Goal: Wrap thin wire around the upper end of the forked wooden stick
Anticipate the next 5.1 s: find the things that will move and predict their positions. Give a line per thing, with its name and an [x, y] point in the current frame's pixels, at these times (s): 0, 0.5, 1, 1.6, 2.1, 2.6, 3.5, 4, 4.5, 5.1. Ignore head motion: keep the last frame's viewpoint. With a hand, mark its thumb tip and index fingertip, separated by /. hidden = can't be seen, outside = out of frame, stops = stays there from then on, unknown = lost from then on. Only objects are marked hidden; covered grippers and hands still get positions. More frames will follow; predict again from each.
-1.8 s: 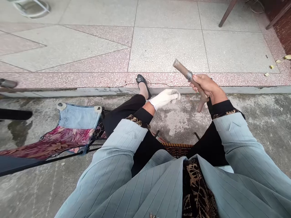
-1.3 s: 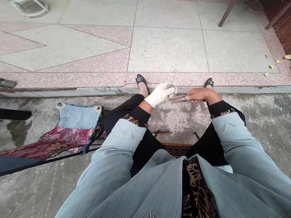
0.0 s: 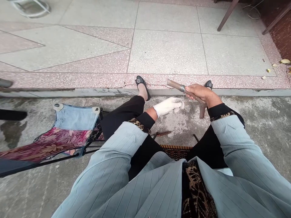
forked wooden stick: [188, 92] [187, 105] [188, 101] [189, 92] [189, 95] [187, 100] [190, 95] [188, 94] [188, 108] [192, 87]
thin metal wire: [183, 88] [183, 107] [184, 102] [183, 89] [184, 95] [184, 101] [186, 96] [184, 94] [185, 109] [189, 84]
left hand: [184, 104]/[183, 108] [176, 98]/[176, 101] [177, 100]/[176, 102] [183, 104]/[181, 108] [181, 101]/[180, 105] [177, 100]/[177, 102] [178, 97]/[180, 103] [182, 102]/[181, 105] unknown
right hand: [182, 88]/[187, 95] [183, 107]/[192, 107] [186, 101]/[191, 105] [185, 90]/[190, 97] [185, 96]/[192, 99] [187, 100]/[192, 105] [189, 95]/[193, 100] [185, 96]/[191, 99] [186, 108]/[194, 110] [190, 83]/[192, 90]

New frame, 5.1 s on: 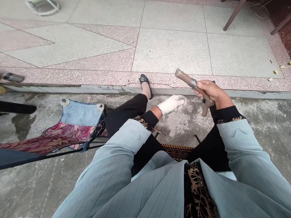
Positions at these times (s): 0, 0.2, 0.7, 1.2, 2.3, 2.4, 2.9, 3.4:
forked wooden stick: [196, 87] [194, 103] [195, 88] [192, 97] [197, 87] [198, 84] [188, 99] [187, 116]
thin metal wire: [193, 84] [191, 103] [191, 85] [187, 97] [194, 85] [194, 81] [184, 99] [184, 117]
left hand: [185, 101]/[185, 104] [181, 97]/[182, 99] [187, 103]/[186, 107] [184, 99]/[184, 102] [185, 89]/[185, 90] [187, 94]/[186, 96] [181, 102]/[180, 104] [178, 113]/[177, 114]
right hand: [194, 83]/[196, 90] [193, 102]/[198, 106] [191, 85]/[195, 92] [188, 98]/[195, 101] [191, 89]/[198, 94] [192, 80]/[197, 89] [184, 102]/[194, 102] [184, 118]/[194, 115]

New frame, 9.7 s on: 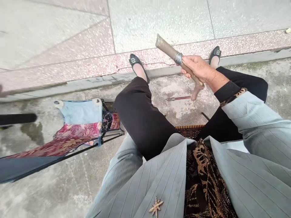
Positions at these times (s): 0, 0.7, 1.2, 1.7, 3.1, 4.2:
forked wooden stick: [181, 62] [192, 31] [197, 69] [197, 51] [194, 69] [196, 55]
thin metal wire: [178, 58] [185, 23] [190, 74] [190, 50] [188, 68] [189, 52]
right hand: [178, 55]/[180, 66] [186, 32]/[190, 43] [197, 68]/[199, 75] [197, 43]/[198, 57] [188, 71]/[197, 72] [191, 52]/[197, 63]

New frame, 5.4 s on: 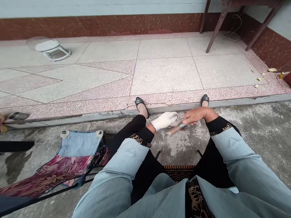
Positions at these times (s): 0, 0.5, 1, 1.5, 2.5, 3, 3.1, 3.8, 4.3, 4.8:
forked wooden stick: [184, 125] [188, 102] [186, 123] [190, 99] [191, 104] [195, 121] [197, 121] [190, 120] [186, 118] [189, 107]
thin metal wire: [181, 126] [184, 101] [184, 124] [186, 97] [186, 100] [189, 120] [191, 120] [186, 122] [180, 117] [183, 105]
left hand: [177, 117]/[177, 120] [182, 119]/[181, 124] [177, 116]/[177, 120] [180, 118]/[179, 122] [183, 123]/[183, 127] unknown
right hand: [181, 125]/[191, 125] [185, 99]/[189, 105] [184, 122]/[192, 123] [187, 94]/[189, 102] [185, 97]/[188, 106] [193, 118]/[195, 124] [193, 119]/[197, 124] [186, 121]/[194, 122] [182, 117]/[183, 121] [184, 104]/[187, 111]

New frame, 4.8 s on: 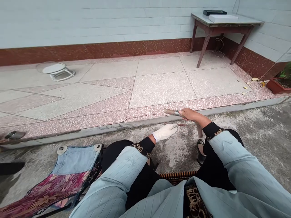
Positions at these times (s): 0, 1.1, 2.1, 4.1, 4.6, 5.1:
forked wooden stick: [183, 115] [182, 120] [181, 132] [184, 128] [189, 118] [187, 115]
thin metal wire: [177, 113] [178, 120] [177, 134] [181, 128] [186, 119] [183, 115]
left hand: [178, 128]/[178, 133] [176, 126]/[176, 129] [173, 119]/[173, 122] unknown
right hand: [178, 113]/[181, 118] [181, 122]/[185, 125] [179, 135]/[183, 135] [182, 129]/[185, 131] [187, 121]/[190, 122] [184, 117]/[187, 116]

